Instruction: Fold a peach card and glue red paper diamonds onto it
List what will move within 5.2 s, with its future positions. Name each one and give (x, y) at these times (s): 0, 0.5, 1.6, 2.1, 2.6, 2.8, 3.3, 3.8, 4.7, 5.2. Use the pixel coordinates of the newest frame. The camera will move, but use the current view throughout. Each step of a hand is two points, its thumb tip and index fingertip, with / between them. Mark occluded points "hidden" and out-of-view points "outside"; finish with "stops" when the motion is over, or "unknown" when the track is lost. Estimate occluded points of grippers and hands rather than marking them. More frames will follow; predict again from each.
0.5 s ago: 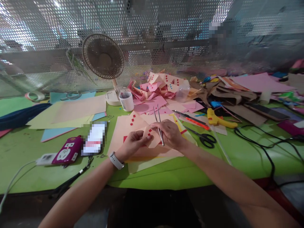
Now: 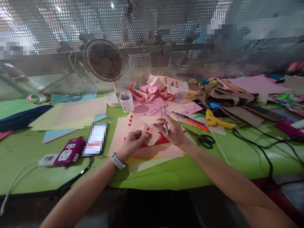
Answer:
folded peach card with red diamonds: (141, 127) (143, 127) (133, 129) (148, 110) (180, 82) (195, 74) (191, 65) (174, 79) stops
metal tweezers: (165, 122) (157, 126) (159, 130) (173, 114) (204, 93) (218, 88) (211, 71) (193, 78) (197, 114) (187, 126)
left hand: (152, 135)/(149, 140) (153, 136)/(152, 141) (142, 129)/(143, 128) (139, 125)/(141, 122) (135, 123)/(138, 134) (136, 123)/(138, 134) (137, 123)/(139, 134) (137, 121)/(140, 133) (146, 141)/(143, 125) (147, 148)/(140, 126)
right hand: (156, 125)/(158, 121) (154, 129)/(150, 126) (150, 133)/(150, 126) (165, 111)/(164, 107) (195, 91)/(199, 90) (208, 87)/(213, 84) (205, 72)/(207, 69) (190, 77)/(189, 76) (202, 119)/(192, 117) (193, 128)/(181, 126)

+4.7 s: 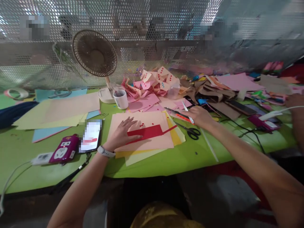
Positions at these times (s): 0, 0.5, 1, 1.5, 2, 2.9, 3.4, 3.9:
metal tweezers: (186, 110) (177, 121) (171, 118) stops
wide red paper strip: (144, 134) (144, 134) (144, 134) (144, 134) (141, 135) (146, 134) (147, 134) (173, 108)
left hand: (140, 136)/(137, 121) (141, 142)/(134, 122) (140, 141)/(132, 120) (142, 143)/(136, 122) (141, 144)/(138, 125) unknown
right hand: (190, 115)/(182, 113) (182, 122)/(172, 121) (139, 144)/(134, 129) (146, 140)/(141, 125) (148, 144)/(141, 129) (151, 131)/(146, 120) (153, 136)/(151, 126) (181, 108)/(181, 109)

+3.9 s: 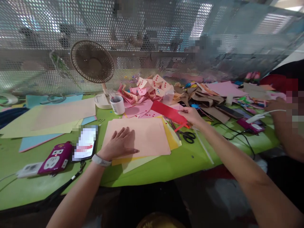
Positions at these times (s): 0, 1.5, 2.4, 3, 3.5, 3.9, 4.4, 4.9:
plain peach sheet: (138, 137) (138, 137) (138, 138) (147, 142) (142, 134) (143, 135) (140, 133) (140, 133)
left hand: (138, 151)/(133, 130) (134, 150)/(130, 128) (135, 157)/(135, 132) (142, 149)/(145, 141) (139, 134)/(130, 143) (138, 145)/(139, 147) (142, 143)/(144, 129) (143, 152)/(144, 133)
right hand: (177, 113)/(177, 114) (165, 153)/(158, 137) (158, 156)/(150, 139) (161, 141)/(156, 139) (152, 142)/(148, 126) (155, 131)/(153, 125) (148, 127)/(146, 121) (146, 144)/(144, 132)

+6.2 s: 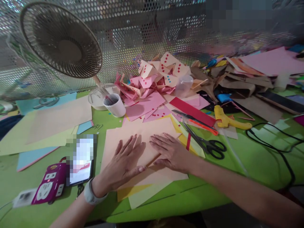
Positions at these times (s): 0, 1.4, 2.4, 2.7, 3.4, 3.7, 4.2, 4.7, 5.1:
left hand: (144, 169)/(146, 144) (141, 159)/(141, 137) (142, 160)/(143, 138) (142, 160)/(144, 138) (141, 161)/(144, 138) (142, 161)/(144, 138) (142, 155)/(144, 141) (138, 153)/(143, 141) (138, 154)/(143, 140)
right hand: (154, 163)/(150, 143) (153, 160)/(149, 142) (153, 159)/(149, 142) (154, 160)/(150, 142) (157, 162)/(155, 136) (158, 158)/(158, 132) (156, 158)/(156, 134) (146, 193)/(144, 153) outside/(122, 185)

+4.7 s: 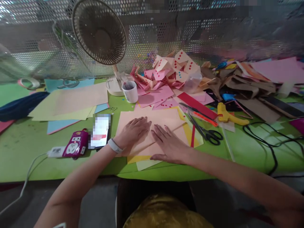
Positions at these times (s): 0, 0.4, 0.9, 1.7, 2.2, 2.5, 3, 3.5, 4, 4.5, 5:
plain peach sheet: (154, 128) (156, 129) (157, 129) (158, 129) (156, 129) (152, 129) (145, 131) (147, 128) (141, 111) (161, 90) (155, 136)
left hand: (147, 131)/(151, 123) (147, 132)/(152, 123) (150, 135)/(152, 122) (152, 147)/(152, 122) (152, 147)/(152, 122) (142, 154)/(144, 124) (135, 138)/(137, 118) (145, 139)/(144, 132) (133, 119)/(134, 111) (135, 100)/(132, 95) (137, 146)/(146, 140)
right hand: (151, 160)/(151, 132) (132, 191)/(133, 152) (163, 150)/(164, 129) (166, 143)/(167, 123) (161, 151)/(157, 130) (161, 151)/(157, 130) (166, 134)/(161, 134) (172, 128)/(163, 123) (171, 141)/(167, 122) (188, 89)/(184, 86) (175, 135)/(167, 136)

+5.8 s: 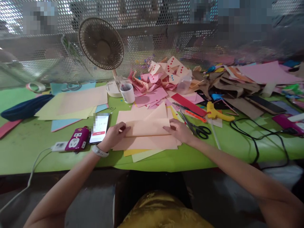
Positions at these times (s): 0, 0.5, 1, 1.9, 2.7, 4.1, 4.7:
plain peach sheet: (148, 126) (148, 124) (149, 123) (153, 123) (153, 123) (150, 124) (153, 123)
left hand: (130, 128)/(125, 133) (132, 126)/(127, 130) (133, 127)/(136, 119) (148, 149)/(155, 131) (138, 134)/(145, 126) (133, 130)/(141, 125) (137, 132)/(141, 123)
right hand: (164, 127)/(167, 132) (164, 127)/(170, 130) (163, 126)/(169, 129) (165, 125)/(169, 126) stops

